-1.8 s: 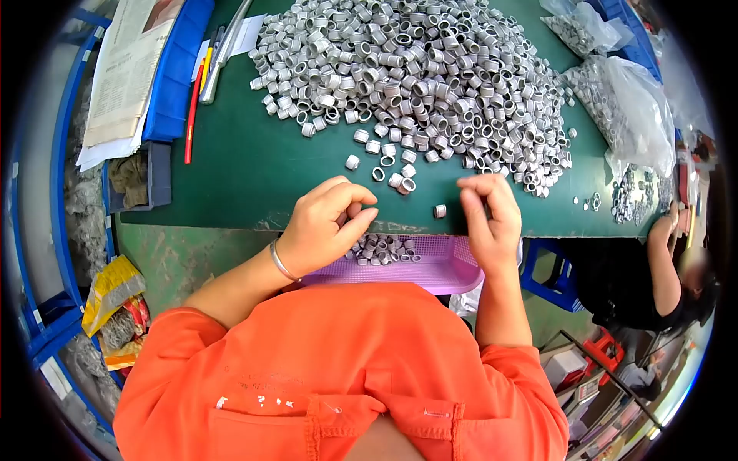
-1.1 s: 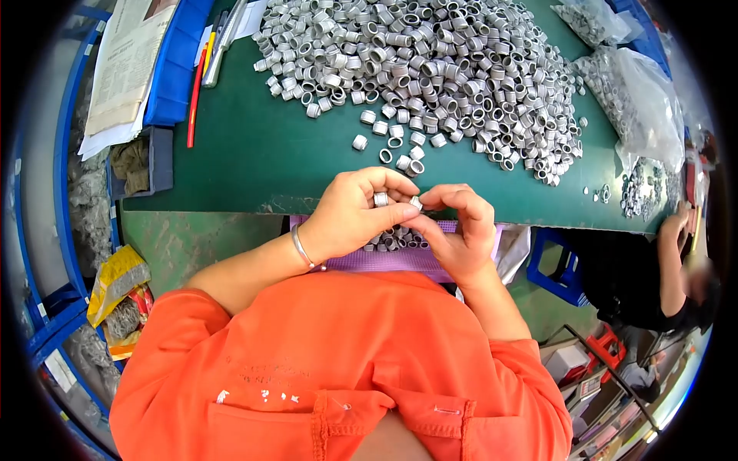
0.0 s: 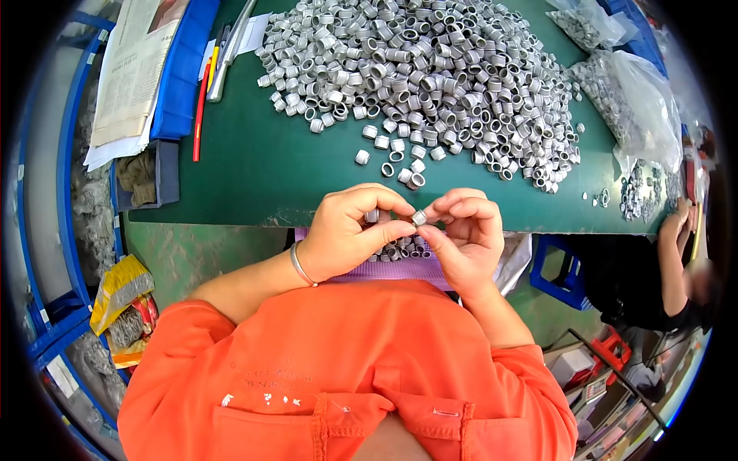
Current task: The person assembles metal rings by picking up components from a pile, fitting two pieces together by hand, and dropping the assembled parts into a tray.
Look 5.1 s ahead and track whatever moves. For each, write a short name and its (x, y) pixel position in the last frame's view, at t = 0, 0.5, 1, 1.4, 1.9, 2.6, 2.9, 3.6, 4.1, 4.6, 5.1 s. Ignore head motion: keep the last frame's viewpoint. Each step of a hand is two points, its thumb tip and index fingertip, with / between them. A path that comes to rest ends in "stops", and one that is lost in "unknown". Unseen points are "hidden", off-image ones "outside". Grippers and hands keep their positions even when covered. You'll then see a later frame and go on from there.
small stack of silver metal rings: (371, 216) (368, 212) (364, 208) (362, 208) (361, 216) (365, 205) (362, 209) (358, 201) (361, 204) (355, 202) (343, 194)
silver metal ring: (417, 180) (417, 179) (405, 208) (402, 217) hidden hidden hidden hidden hidden hidden hidden
silver metal ring: hidden hidden (414, 182) (414, 182) (414, 182) (406, 207) (400, 217) hidden hidden hidden hidden
silver metal ring: (405, 175) (405, 175) (405, 175) (405, 175) (405, 175) (405, 175) (405, 175) (398, 197) (403, 204) (400, 206) hidden
left hand: (406, 231)/(406, 214) (392, 240)/(394, 229) (395, 217)/(398, 202) (393, 222)/(393, 208) (384, 225)/(387, 219) (398, 218)/(400, 201) (385, 217)/(390, 208) (385, 206)/(389, 191) (391, 210)/(399, 195) (381, 209)/(385, 198) (367, 199)/(372, 175)
right hand: (420, 234)/(451, 209) (423, 187)/(428, 170) (423, 211)/(423, 193) (414, 219)/(413, 205) (424, 194)/(428, 179) (410, 219)/(427, 195) (402, 230)/(427, 199) (400, 208)/(408, 192) (405, 216)/(437, 188) (403, 215)/(407, 199) (397, 182)/(399, 168)

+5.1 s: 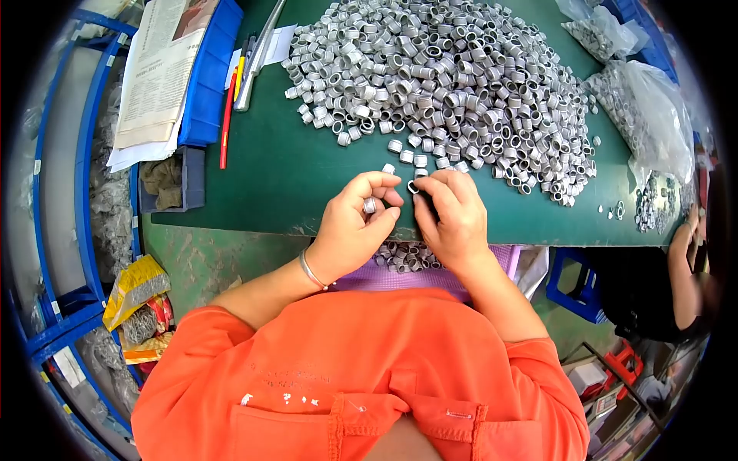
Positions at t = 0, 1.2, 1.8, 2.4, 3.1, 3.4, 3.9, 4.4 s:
small stack of silver metal rings: (369, 206) (369, 234) (362, 207) (368, 209) (375, 211) (375, 215) stops
silver metal ring: (413, 187) (408, 242) hidden hidden hidden hidden hidden hidden
silver metal ring: (389, 169) (389, 169) (398, 203) (406, 229) hidden hidden hidden hidden
silver metal ring: (421, 173) (421, 173) (421, 173) (421, 173) (417, 207) (418, 213) stops
left hand: (391, 211)/(397, 188) (398, 249)/(394, 243) (393, 205)/(395, 206) (399, 235)/(400, 218) (401, 214)/(404, 201) (405, 212)/(411, 207) (404, 207)/(414, 210) (407, 219)/(410, 207)
right hand: (420, 195)/(423, 182) (420, 237)/(423, 226) (398, 213)/(401, 190) (413, 234)/(418, 226) (411, 216)/(431, 195) (413, 221)/(444, 197) (411, 222)/(443, 206) (421, 217)/(426, 209)

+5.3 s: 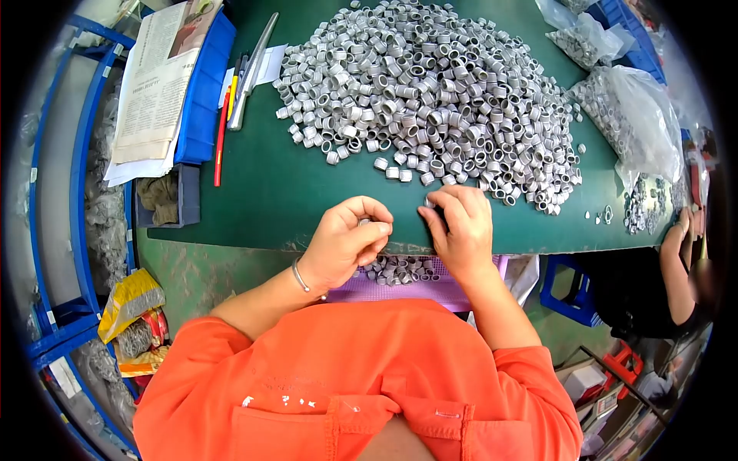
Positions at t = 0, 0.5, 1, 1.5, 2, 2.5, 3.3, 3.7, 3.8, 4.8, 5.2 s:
small stack of silver metal rings: (364, 222) (374, 230) (374, 234) (374, 234) (372, 235) (377, 261) (375, 227) (361, 232) (363, 227) (374, 223) (369, 236)
silver metal ring: (430, 203) (414, 226) (415, 232) (415, 232) (412, 232) hidden hidden hidden hidden hidden hidden
silver metal ring: (449, 180) (449, 180) (449, 180) (449, 180) (449, 180) (448, 179) (415, 225) hidden hidden hidden hidden
silver metal ring: (427, 179) (427, 179) (427, 179) (427, 179) (427, 179) (427, 179) (427, 179) (427, 179) (427, 179) (405, 224) hidden
left hand: (383, 223)/(388, 219) (403, 234)/(405, 225) (399, 240)/(401, 227) (398, 235)/(406, 227) (397, 236)/(402, 226) (394, 274)/(402, 265) (400, 235)/(401, 222) (390, 243)/(389, 239) (389, 234)/(388, 231) (397, 230)/(397, 218) (385, 245)/(388, 248)
right hand: (428, 209)/(436, 195) (414, 237)/(437, 212) (416, 243)/(416, 223) (413, 238)/(421, 225) (417, 240)/(423, 227) (448, 194)/(457, 179) (414, 236)/(430, 207) (430, 242)/(420, 225) (432, 209)/(425, 189) (408, 231)/(410, 218) (420, 219)/(413, 205)

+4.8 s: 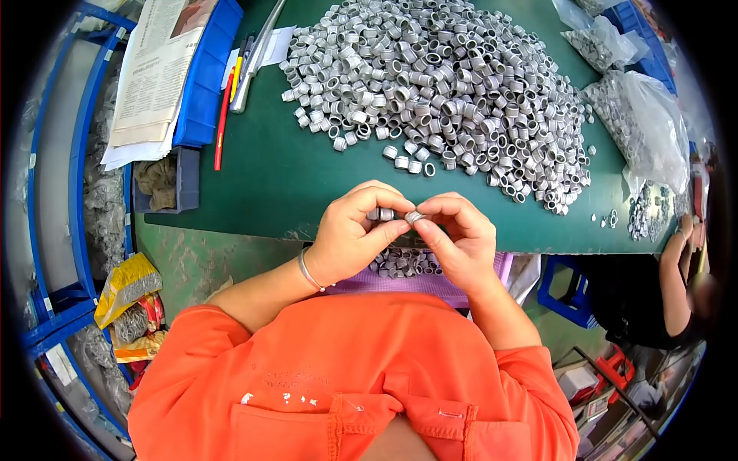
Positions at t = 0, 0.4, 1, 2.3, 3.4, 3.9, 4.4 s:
small stack of silver metal rings: (382, 214) (376, 227) (378, 211) (380, 213) (375, 218) (358, 209) (363, 216)
silver metal ring: (429, 169) (429, 169) (418, 213) hidden hidden hidden hidden
silver metal ring: (415, 167) (415, 167) (415, 167) (416, 208) hidden hidden hidden
silver metal ring: (401, 163) (401, 163) (401, 163) (401, 163) (420, 216) (401, 238) (391, 232)
silver metal ring: hidden hidden hidden (405, 154) (405, 154) (405, 154) (418, 197)
left hand: (406, 222)/(407, 210) (391, 238)/(395, 240) (404, 213)/(407, 204) (409, 220)/(409, 199) (398, 224)/(395, 211) (382, 209)/(379, 204) (388, 237)/(389, 225)
right hand: (417, 224)/(420, 211) (429, 212)/(423, 197) (419, 229)/(421, 207) (420, 217)/(427, 204) (419, 226)/(422, 204) (427, 223)/(411, 218) (421, 207)/(423, 186)

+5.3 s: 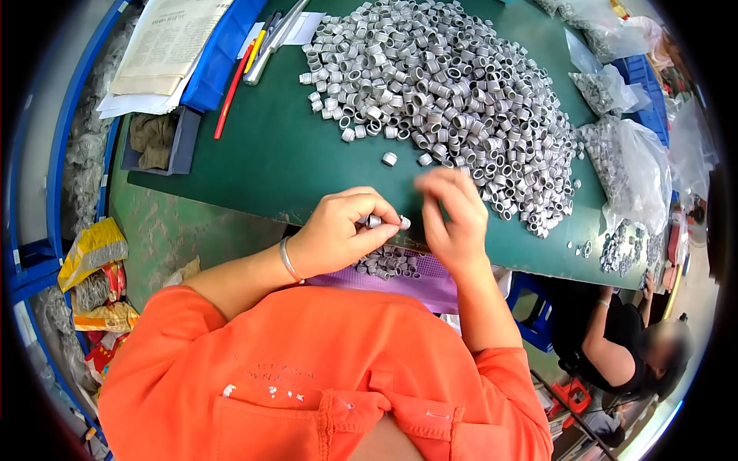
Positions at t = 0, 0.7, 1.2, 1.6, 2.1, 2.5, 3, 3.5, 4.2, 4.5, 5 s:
small stack of silver metal rings: (371, 221) (377, 220) (381, 221) (373, 237) (351, 206) (374, 212) (375, 238) (381, 207) (383, 213) (385, 218) (386, 219)
silver metal ring: (390, 159) (390, 159) (390, 159) (390, 159) (392, 178) (410, 214) hidden hidden hidden hidden hidden
silver metal ring: (424, 160) (414, 216) (411, 226) (405, 247) hidden hidden hidden hidden hidden hidden hidden
silver metal ring: hidden hidden hidden hidden hidden hidden hidden (418, 208) (417, 220) stops
left hand: (393, 231)/(393, 224) (403, 235)/(401, 225) (399, 227)/(402, 215) (391, 252)/(394, 241) (378, 214)/(373, 202) (403, 226)/(399, 213) (390, 252)/(391, 244) (406, 216)/(405, 209) (406, 225)/(405, 212) (407, 233)/(408, 218) (405, 229)/(406, 219)
right hand: (432, 195)/(422, 182) (420, 224)/(417, 204) (420, 231)/(421, 221) (415, 245)/(411, 240) (392, 186)/(397, 162) (406, 222)/(434, 194) (449, 183)/(453, 170) (423, 219)/(444, 197) (421, 228)/(428, 214) (424, 231)/(446, 207) (424, 228)/(422, 215)

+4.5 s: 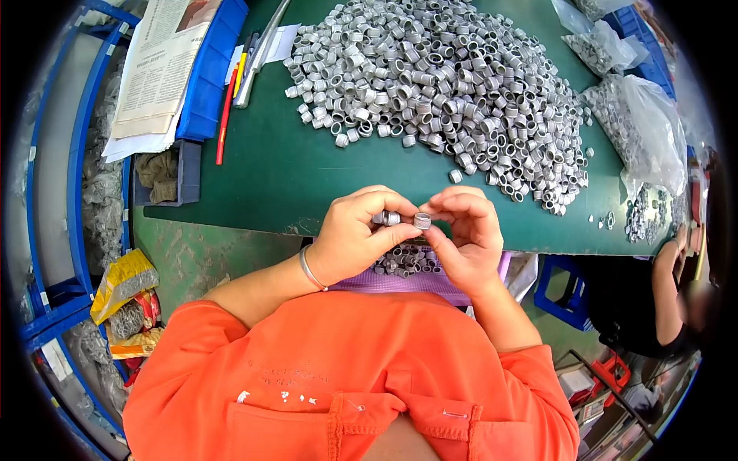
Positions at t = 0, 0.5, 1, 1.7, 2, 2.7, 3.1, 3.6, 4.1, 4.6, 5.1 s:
small stack of silver metal rings: (386, 218) (387, 219) (384, 221) (377, 229) (374, 233) (373, 207) (376, 213) (373, 232) (380, 229) (388, 215) (389, 220)
silver metal ring: (455, 176) (455, 176) (443, 185) (403, 242) hidden hidden hidden hidden hidden hidden hidden
silver metal ring: (408, 141) (408, 141) (408, 141) (408, 141) (407, 159) (402, 207) (405, 217) (409, 240) hidden hidden hidden
left hand: (411, 230)/(409, 215) (408, 227)/(407, 216) (399, 227)/(402, 223) (399, 243)/(400, 235) (397, 252)/(392, 244) (390, 216)/(391, 204) (397, 223)/(392, 207) (393, 243)/(398, 234) (401, 241)/(402, 235) (411, 227)/(409, 213) (413, 235)/(409, 220)
right hand: (427, 226)/(444, 199) (429, 223)/(425, 209) (444, 194)/(450, 182) (419, 254)/(413, 239) (413, 159)/(413, 140) (403, 223)/(414, 185) (408, 232)/(413, 214) (428, 242)/(421, 242) (458, 182)/(462, 171) (428, 218)/(430, 200) (429, 233)/(427, 212)

